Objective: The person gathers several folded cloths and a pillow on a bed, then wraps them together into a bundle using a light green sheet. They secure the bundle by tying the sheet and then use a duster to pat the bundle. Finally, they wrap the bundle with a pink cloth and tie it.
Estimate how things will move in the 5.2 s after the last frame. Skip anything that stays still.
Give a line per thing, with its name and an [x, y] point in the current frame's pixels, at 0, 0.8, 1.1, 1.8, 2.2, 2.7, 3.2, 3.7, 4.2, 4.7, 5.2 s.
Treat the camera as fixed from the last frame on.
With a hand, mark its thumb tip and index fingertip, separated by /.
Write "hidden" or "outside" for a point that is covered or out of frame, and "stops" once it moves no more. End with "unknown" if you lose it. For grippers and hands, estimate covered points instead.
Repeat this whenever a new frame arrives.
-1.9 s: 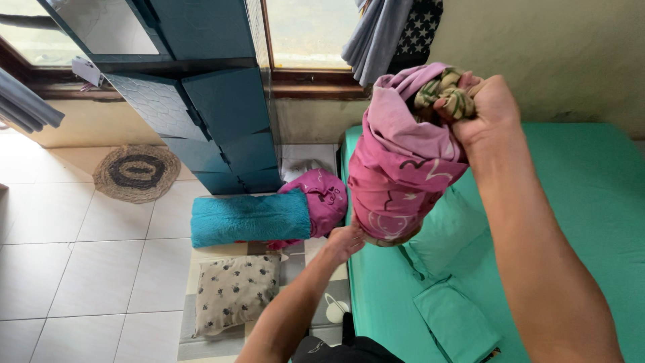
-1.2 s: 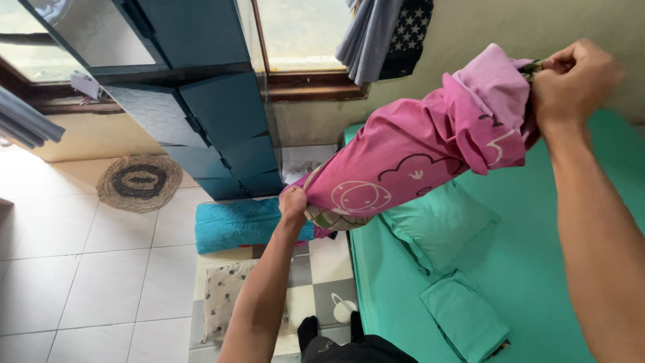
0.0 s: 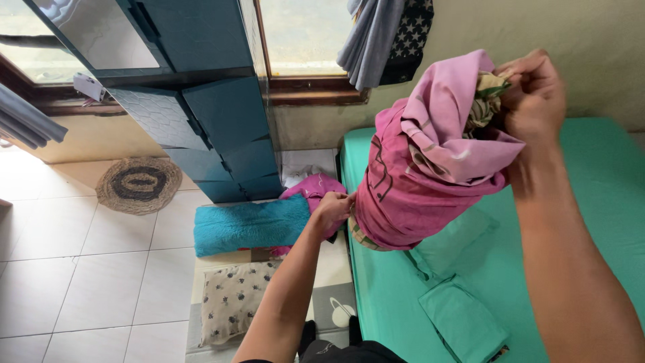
pink printed bolster cover: [423, 166] [441, 150] [433, 160] [447, 211] [419, 190] [402, 187] [400, 166] [369, 184] [312, 228] [334, 248] [349, 231]
green and beige patterned bolster: [486, 101] [546, 60] [507, 69] [476, 115] [302, 199] [272, 214] [266, 210] [223, 145] [325, 130] [316, 146] [351, 182]
left hand: [357, 194]/[358, 204] [328, 198]/[321, 208] [340, 217]/[333, 224] [391, 229]/[398, 233] [336, 173]/[350, 179] [303, 155]/[313, 158] [262, 146]/[272, 145] [292, 117]/[286, 117] [338, 169]/[324, 162] [346, 189]/[327, 177] [307, 170]/[314, 179]
right hand: [502, 80]/[512, 81] [571, 43]/[573, 45] [539, 30]/[536, 52] [492, 89]/[493, 96] [491, 138]/[502, 141] [456, 157]/[461, 155] [474, 136]/[480, 128] [451, 204]/[450, 194] [367, 148]/[352, 175] [339, 156]/[340, 140] [381, 175]/[376, 150]

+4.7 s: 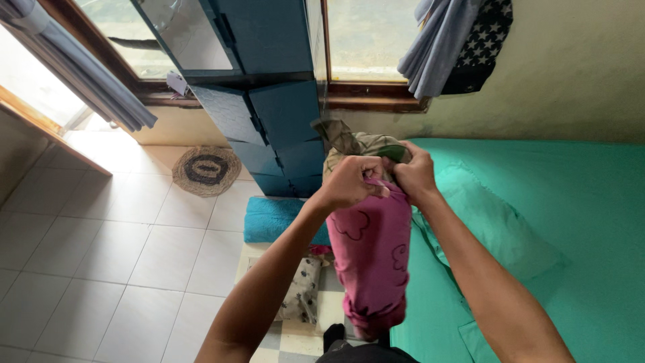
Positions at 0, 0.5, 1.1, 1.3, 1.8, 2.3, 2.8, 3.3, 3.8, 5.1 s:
pink printed bolster cover: [371, 252] [387, 237] [389, 249] [376, 237] [379, 252] [372, 239] [377, 216] [389, 259] [386, 243] [535, 176]
green and beige patterned bolster: [363, 149] [394, 187] [405, 203] [407, 199] [392, 208] [376, 204] [368, 194] [396, 215] [415, 220] [592, 122]
left hand: [389, 194]/[371, 181] [351, 172]/[357, 181] [375, 171]/[370, 173] [389, 168]/[373, 166] [375, 201]/[375, 198] [353, 194]/[349, 194] [355, 183]/[355, 185] [385, 208]/[383, 200] [395, 197]/[404, 190] [563, 163]/[571, 115]
right hand: [384, 160]/[387, 145] [427, 184]/[424, 158] [442, 203]/[426, 185] [439, 200]/[428, 181] [421, 211]/[432, 200] [423, 212]/[415, 200] [386, 216]/[382, 191] [428, 212]/[413, 210] [439, 226]/[441, 225] [555, 169]/[553, 169]

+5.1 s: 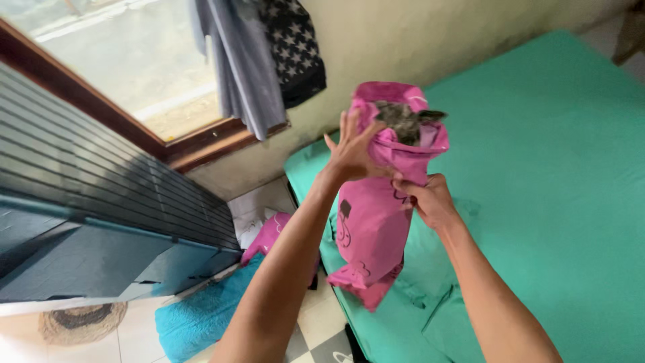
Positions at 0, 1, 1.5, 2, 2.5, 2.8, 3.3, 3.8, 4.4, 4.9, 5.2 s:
pink printed bolster cover: [381, 202] [176, 289] [132, 336] [224, 246] [230, 199] [228, 218] [219, 220] [201, 213] [182, 224] [184, 209] [186, 204]
green and beige patterned bolster: [401, 122] [98, 210] [15, 246] [145, 145] [169, 117] [137, 123] [145, 128] [125, 122] [173, 140] [102, 91] [65, 83]
yellow duster: hidden hidden outside [164, 58] [256, 121] [281, 176] [267, 152] [288, 201] [277, 206] [274, 207] [239, 151]
left hand: [395, 182]/[380, 122] [127, 241]/[123, 242] [55, 277]/[55, 267] [169, 175]/[160, 176] [190, 141]/[187, 149] [164, 139]/[177, 157] [167, 150]/[169, 155] [148, 145]/[149, 142] [139, 152]/[120, 150] [115, 120]/[95, 130] [106, 119]/[106, 125]
right hand: [396, 183]/[395, 181] [7, 102]/[39, 111] outside [245, 172]/[247, 191] [311, 179]/[306, 169] [310, 225]/[312, 223] [313, 202]/[318, 207] [318, 223]/[320, 227] [305, 209]/[312, 218] [297, 226]/[298, 237] [274, 231]/[276, 230]

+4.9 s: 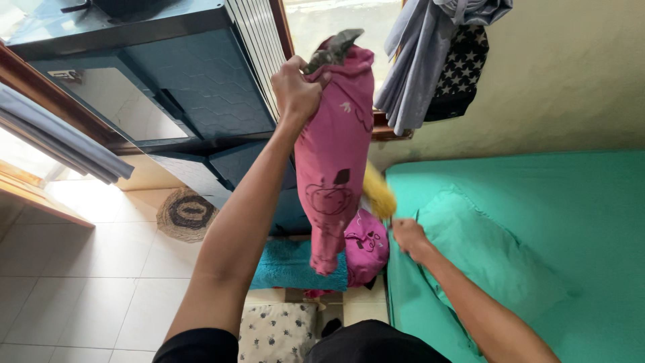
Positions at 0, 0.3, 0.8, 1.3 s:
green and beige patterned bolster: [333, 52] [308, 39] [307, 33] [305, 34]
yellow duster: [378, 192] [376, 134] [378, 154] [375, 219]
left hand: [328, 75]/[313, 76] [315, 72]/[315, 77] [317, 63]/[314, 73] [313, 62]/[306, 71]
right hand: [391, 215]/[386, 225] [375, 208]/[373, 209] [379, 215]/[379, 219] [383, 244]/[383, 245]

